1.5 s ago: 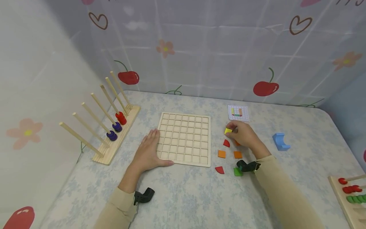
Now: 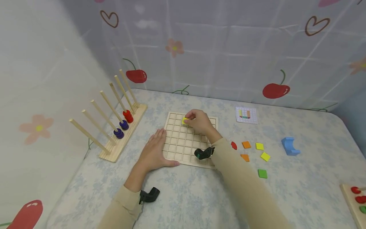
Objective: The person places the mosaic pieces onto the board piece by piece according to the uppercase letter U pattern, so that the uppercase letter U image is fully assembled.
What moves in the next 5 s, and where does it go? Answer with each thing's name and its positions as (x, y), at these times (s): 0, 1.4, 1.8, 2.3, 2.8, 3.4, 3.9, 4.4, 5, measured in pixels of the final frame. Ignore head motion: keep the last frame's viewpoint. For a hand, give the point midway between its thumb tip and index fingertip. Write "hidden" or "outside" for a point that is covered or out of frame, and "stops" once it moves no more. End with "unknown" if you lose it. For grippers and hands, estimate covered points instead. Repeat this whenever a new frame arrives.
yellow square tile: (185, 120) (177, 121) stops
right hand: (186, 120) (178, 121) (178, 123) (183, 123) (216, 125) (256, 136) (259, 143) stops

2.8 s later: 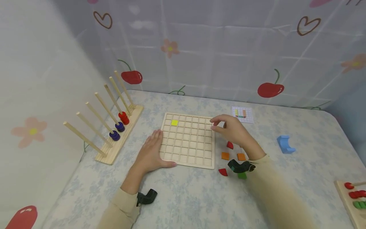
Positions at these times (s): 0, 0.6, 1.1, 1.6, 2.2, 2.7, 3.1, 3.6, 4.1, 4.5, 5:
yellow square tile: (256, 145) (256, 145) (255, 145) (255, 144) (254, 141) (222, 134) (193, 129) (176, 125) (173, 126) stops
right hand: (212, 125) (252, 135) (255, 142) (254, 144) (253, 143) (222, 135) (193, 129) (176, 126) (173, 127) stops

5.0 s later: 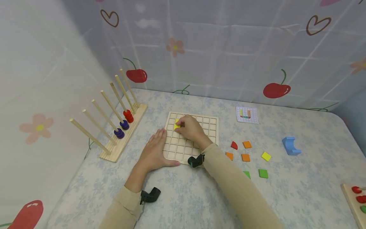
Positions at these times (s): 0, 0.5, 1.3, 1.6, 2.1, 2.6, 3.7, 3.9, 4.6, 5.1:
yellow square tile: (266, 156) (266, 156) hidden hidden (266, 157) (266, 155) (254, 147) (239, 144) (190, 134) (180, 131)
right hand: (177, 128) (179, 129) (223, 135) (247, 143) (266, 151) (266, 155) (254, 148) (239, 144) (190, 134) (180, 131)

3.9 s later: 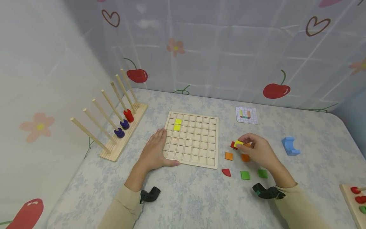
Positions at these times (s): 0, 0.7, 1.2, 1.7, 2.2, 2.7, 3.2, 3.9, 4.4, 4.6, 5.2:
yellow square tile: (238, 144) (189, 134) (179, 131) (176, 132) stops
right hand: (239, 144) (190, 134) (180, 131) (176, 132) (176, 134) (177, 136) (194, 137) (237, 141) (235, 145) (234, 146) (232, 144)

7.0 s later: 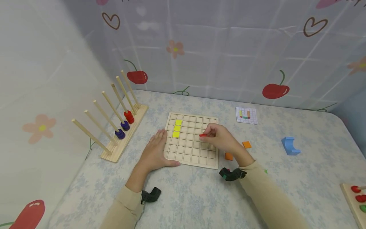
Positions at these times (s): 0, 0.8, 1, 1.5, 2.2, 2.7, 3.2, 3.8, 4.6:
red quarter-circle tile: (203, 135) (186, 135) (180, 136) (175, 137) (174, 140) stops
right hand: (204, 138) (184, 137) (179, 138) (174, 139) (175, 142) (177, 141) (193, 144) (236, 160) (244, 172)

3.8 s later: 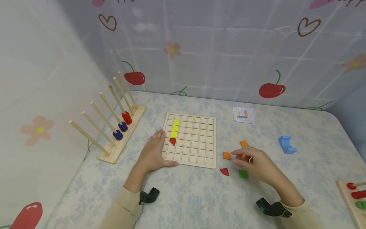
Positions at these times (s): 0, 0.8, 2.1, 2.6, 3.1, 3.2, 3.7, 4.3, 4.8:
green square tile: (244, 174) (242, 173) (236, 159) (208, 145) (187, 139) (184, 138) (179, 140) stops
right hand: (233, 159) (242, 171) (234, 160) (208, 146) (187, 139) (184, 139) (179, 141) (180, 143) (183, 145)

